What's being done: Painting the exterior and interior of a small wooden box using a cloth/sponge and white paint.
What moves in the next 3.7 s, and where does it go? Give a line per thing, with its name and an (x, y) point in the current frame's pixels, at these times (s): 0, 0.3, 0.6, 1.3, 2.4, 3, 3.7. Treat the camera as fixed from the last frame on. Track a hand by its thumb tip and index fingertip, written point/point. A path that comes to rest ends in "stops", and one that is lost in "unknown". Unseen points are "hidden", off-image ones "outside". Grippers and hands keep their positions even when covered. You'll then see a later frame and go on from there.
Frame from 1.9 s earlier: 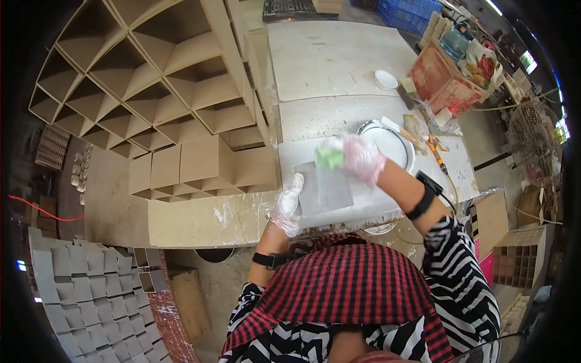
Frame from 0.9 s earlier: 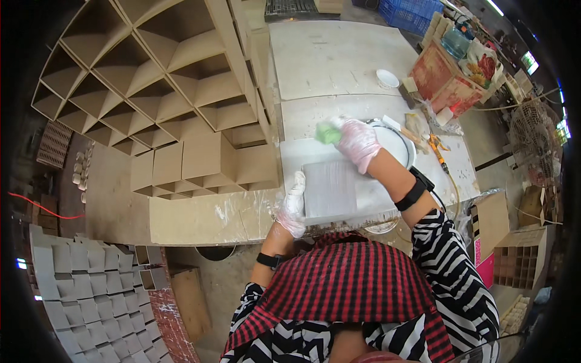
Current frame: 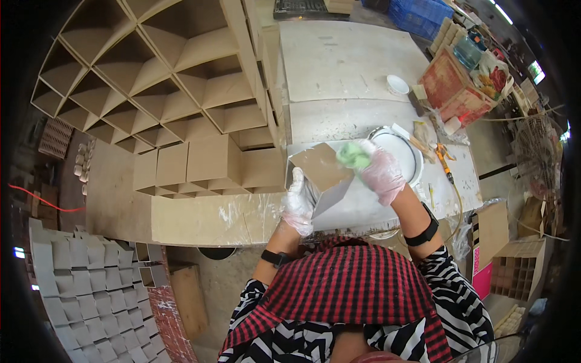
green cloth: (353, 157) (331, 183) (317, 195) (369, 157) (313, 173) (326, 173) (333, 189)
white-painted wooden box: (321, 176) (318, 164) (322, 161) (328, 162) (328, 189) (327, 188) (310, 182)
left hand: (294, 166)/(316, 156) (298, 164)/(314, 154) (301, 165)/(324, 156) (297, 158)/(316, 147) (316, 177)/(329, 173) (308, 166)/(326, 165) (336, 175)/(330, 158)
right hand: (347, 160)/(348, 146) (338, 185)/(332, 169) (335, 196)/(320, 182) (363, 155)/(364, 144) (325, 176)/(308, 163) (322, 170)/(317, 162) (335, 183)/(328, 172)

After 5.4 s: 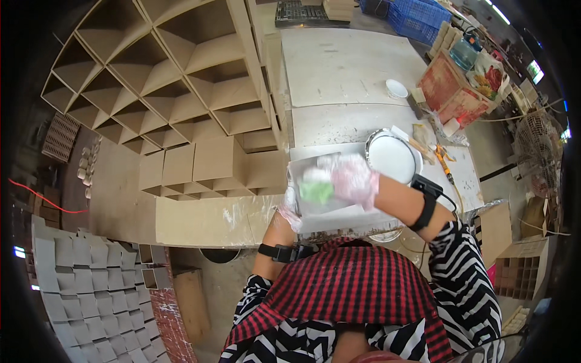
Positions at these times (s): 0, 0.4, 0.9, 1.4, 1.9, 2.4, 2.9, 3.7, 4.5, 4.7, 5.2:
green cloth: (316, 191) (304, 190) (321, 207) (357, 143) (357, 147) (345, 154) (315, 141) (322, 187) (334, 192) (329, 212) (330, 216)
white-painted wooden box: (321, 186) (324, 189) (320, 188) (328, 181) (314, 174) (319, 175) (338, 186) (333, 187) (332, 192) (338, 190) (324, 191)
left hand: (290, 165)/(321, 161) (301, 168)/(325, 167) (300, 170)/(326, 170) (306, 176)/(320, 168) (300, 171)/(314, 162) (305, 169)/(317, 160) (319, 175)/(334, 170) (316, 177)/(330, 174) (314, 179)/(330, 176) (320, 178)/(337, 176) (306, 179)/(325, 176)
right hand: (326, 190)/(312, 178) (309, 184)/(297, 177) (334, 198)/(314, 190) (349, 136)/(347, 128) (344, 148)/(342, 132) (336, 174)/(324, 156) (317, 156)/(307, 139) (326, 191)/(318, 177) (333, 194)/(322, 181) (329, 207)/(317, 197) (339, 212)/(326, 205)

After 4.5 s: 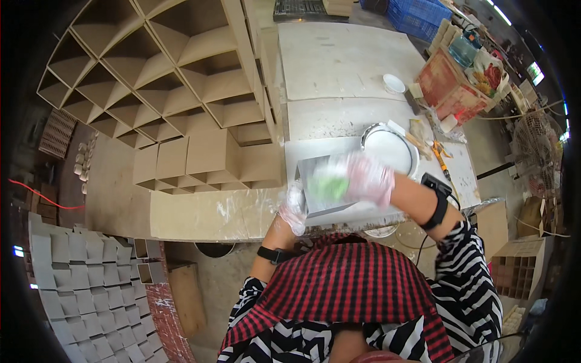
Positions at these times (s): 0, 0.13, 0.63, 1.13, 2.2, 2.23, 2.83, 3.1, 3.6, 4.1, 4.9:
green cloth: (329, 187) (323, 207) (324, 212) (355, 137) (314, 185) (313, 203) (309, 178) (350, 133) (360, 151) (319, 187) (262, 306)
white-painted wooden box: (327, 186) (333, 185) (318, 185) (323, 186) (322, 189) (319, 183) (331, 191) (321, 181) (303, 173) (289, 195) (256, 236)
left hand: (308, 173)/(325, 170) (315, 172)/(331, 170) (300, 173)/(319, 170) (311, 181)/(322, 172) (305, 175)/(320, 170) (304, 177)/(319, 171) (302, 171)/(318, 167) (311, 180)/(318, 169) (309, 180)/(304, 163) (277, 197)/(289, 182) (257, 246)/(246, 227)
right hand: (328, 189)/(317, 175) (324, 202)/(311, 192) (333, 207)/(320, 199) (348, 126)/(345, 124) (321, 178)/(308, 169) (318, 195)/(304, 187) (319, 178)/(307, 174) (345, 128)/(346, 117) (354, 140)/(351, 132) (310, 196)/(305, 176) (266, 297)/(247, 292)

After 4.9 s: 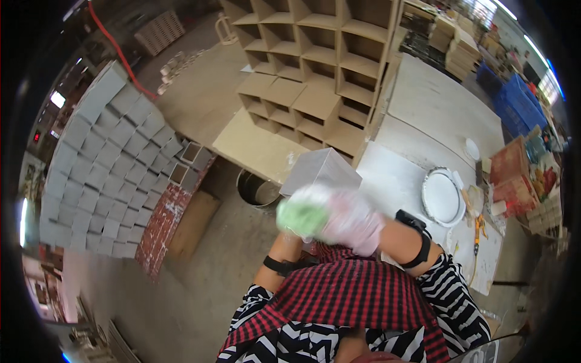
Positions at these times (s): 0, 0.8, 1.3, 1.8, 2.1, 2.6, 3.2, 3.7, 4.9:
green cloth: (302, 218) (280, 194) (226, 193) (224, 174) (229, 166) (202, 160) (205, 153) (208, 159) (159, 153)
white-painted wooden box: (320, 180) hidden hidden (163, 217) (164, 208) (147, 182) (141, 182) (144, 181) hidden
right hand: (311, 212)/(300, 197) (270, 189)/(269, 179) (219, 191)/(218, 182) (218, 173)/(220, 167) (222, 166)/(223, 161) (197, 160)/(199, 155) (199, 152)/(202, 145) (201, 157)/(206, 150) (160, 155)/(157, 149)

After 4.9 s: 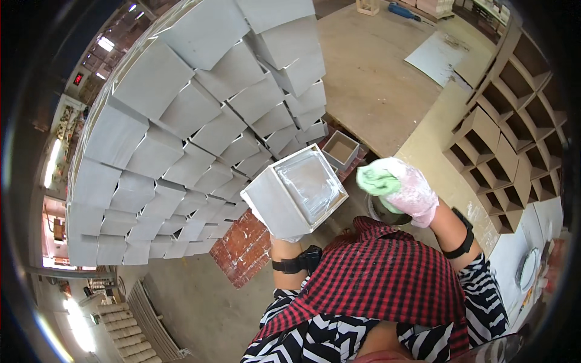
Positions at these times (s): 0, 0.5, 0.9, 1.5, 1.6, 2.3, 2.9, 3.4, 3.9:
green cloth: (378, 181) (356, 211) (355, 209) (395, 189) (400, 194) (405, 217) (418, 228) (456, 273) (462, 300)
white-painted wooden box: hidden (305, 199) (305, 198) (289, 204) (292, 205) (297, 200) (301, 195) stops
brown wooden box: (510, 171) (510, 171) (510, 171) (510, 171) (510, 171) (510, 171) (510, 171) (510, 171) (518, 180)
right hand: (381, 185)/(372, 170) (358, 210)/(347, 205) (357, 211)/(346, 205) (386, 186)/(380, 180) (395, 189)/(391, 184) (402, 211)/(402, 204) (416, 223)/(414, 215) (458, 265)/(459, 259) (468, 295)/(469, 291)

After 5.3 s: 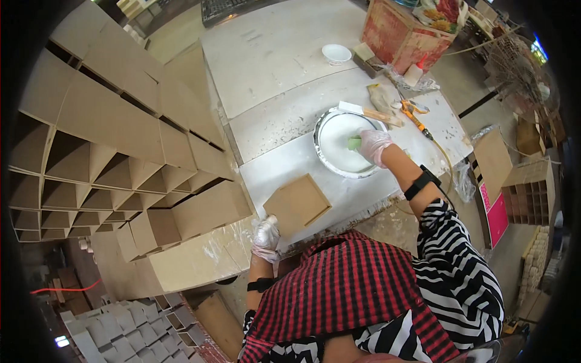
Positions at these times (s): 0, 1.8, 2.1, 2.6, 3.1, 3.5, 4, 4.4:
green cloth: (355, 143) (283, 210) (283, 209) (299, 229) (269, 191) (276, 201) (288, 185) (305, 178)
left hand: (273, 215)/(277, 203) (263, 196)/(276, 195) (269, 194)/(278, 193) (269, 196)/(280, 195) (270, 192)/(280, 190) (272, 192)/(281, 189) unknown
right hand: (361, 146)/(362, 138) (291, 211)/(286, 200) (288, 215)/(279, 205) (298, 228)/(290, 221) (276, 196)/(267, 185) (283, 207)/(269, 199) (296, 188)/(288, 179) (309, 183)/(306, 172)

